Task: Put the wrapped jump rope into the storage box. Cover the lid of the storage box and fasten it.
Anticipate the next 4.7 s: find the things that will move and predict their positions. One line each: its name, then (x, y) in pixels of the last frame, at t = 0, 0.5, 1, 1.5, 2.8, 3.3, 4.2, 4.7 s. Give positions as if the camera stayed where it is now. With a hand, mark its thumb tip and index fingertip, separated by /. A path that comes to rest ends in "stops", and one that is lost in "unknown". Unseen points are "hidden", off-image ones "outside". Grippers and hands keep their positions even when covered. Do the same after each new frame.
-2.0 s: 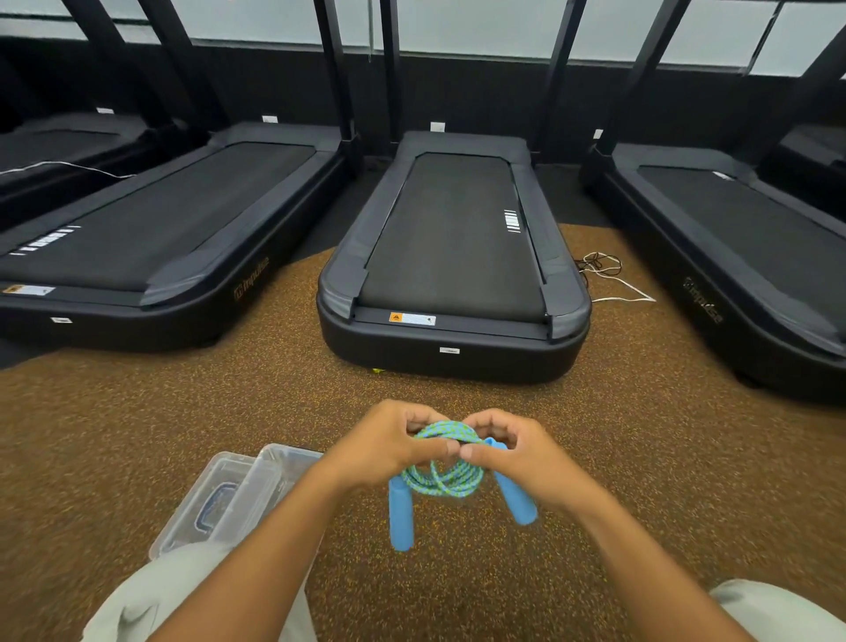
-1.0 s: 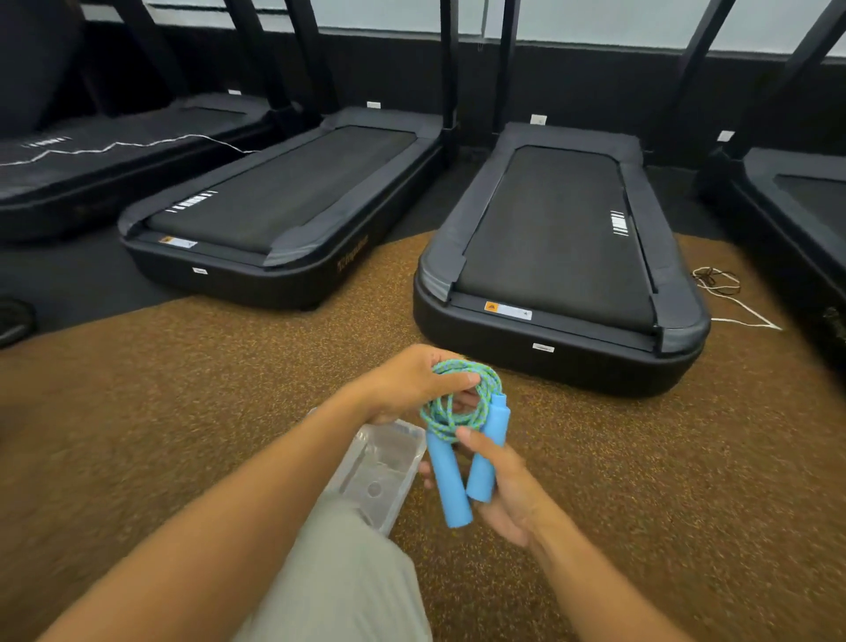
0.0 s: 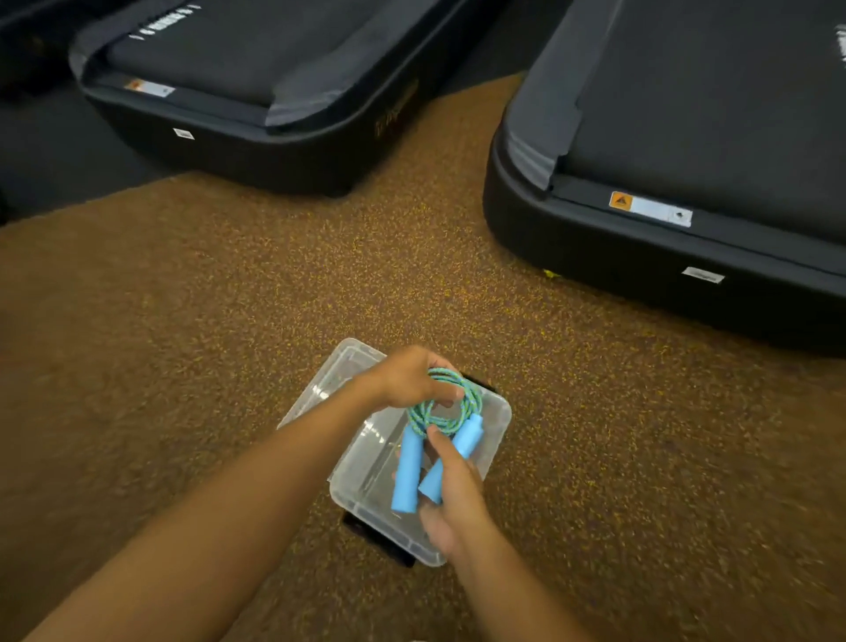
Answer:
green jump rope with blue handles: (439, 430) (427, 448) (426, 449) (431, 446) (419, 452) stops
clear plastic lid with black handle: (333, 390) (333, 390) (333, 390) (333, 390) (350, 408) (359, 408) (342, 391) (327, 406)
left hand: (457, 395)/(454, 397) (450, 416)/(441, 409) (442, 420)/(432, 411) (433, 422)/(429, 401) (288, 426)/(270, 423) (293, 441)/(271, 446) (248, 441)/(262, 441) (264, 458)/(236, 464)
right hand: (426, 433)/(424, 433) (411, 439)/(408, 446) (403, 448)/(413, 458) (413, 458)/(423, 470) (352, 354)/(353, 338) (352, 361)/(361, 354) (343, 339)/(351, 330) (347, 351)/(351, 339)

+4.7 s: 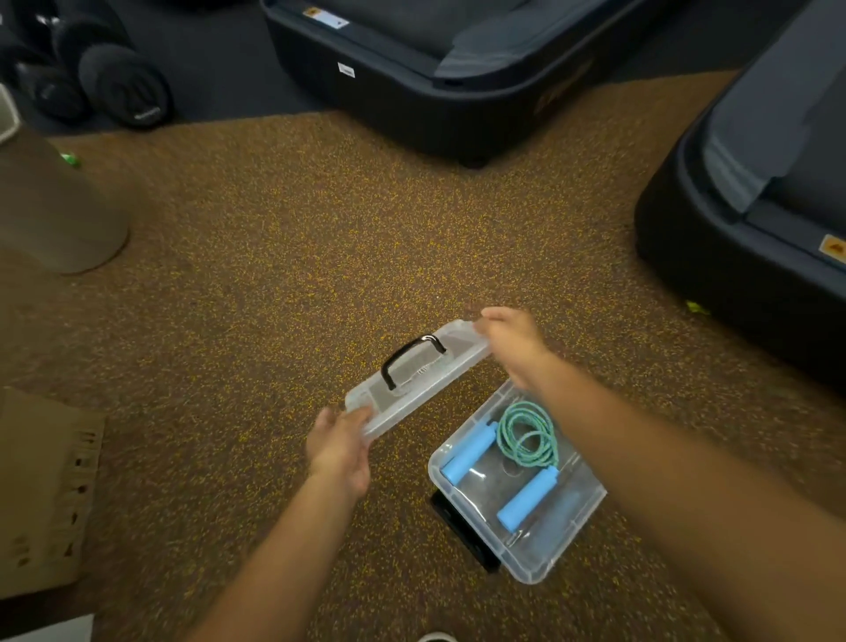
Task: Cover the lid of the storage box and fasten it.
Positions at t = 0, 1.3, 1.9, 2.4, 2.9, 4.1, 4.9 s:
clear plastic lid with black handle: (418, 376) (518, 454) (522, 460) (526, 456) (520, 456) (518, 460) (528, 451)
left hand: (373, 412)/(338, 407) (462, 502)/(433, 485) (473, 509)/(439, 469) (528, 442)/(551, 379) (521, 445)/(564, 356) (524, 445)/(567, 361) (442, 544)/(490, 470)
right hand: (474, 330)/(477, 318) (609, 411)/(599, 384) (615, 418)/(600, 392) (602, 424)/(624, 403) (608, 432)/(634, 411) (586, 439)/(621, 406) (490, 585)/(503, 510)

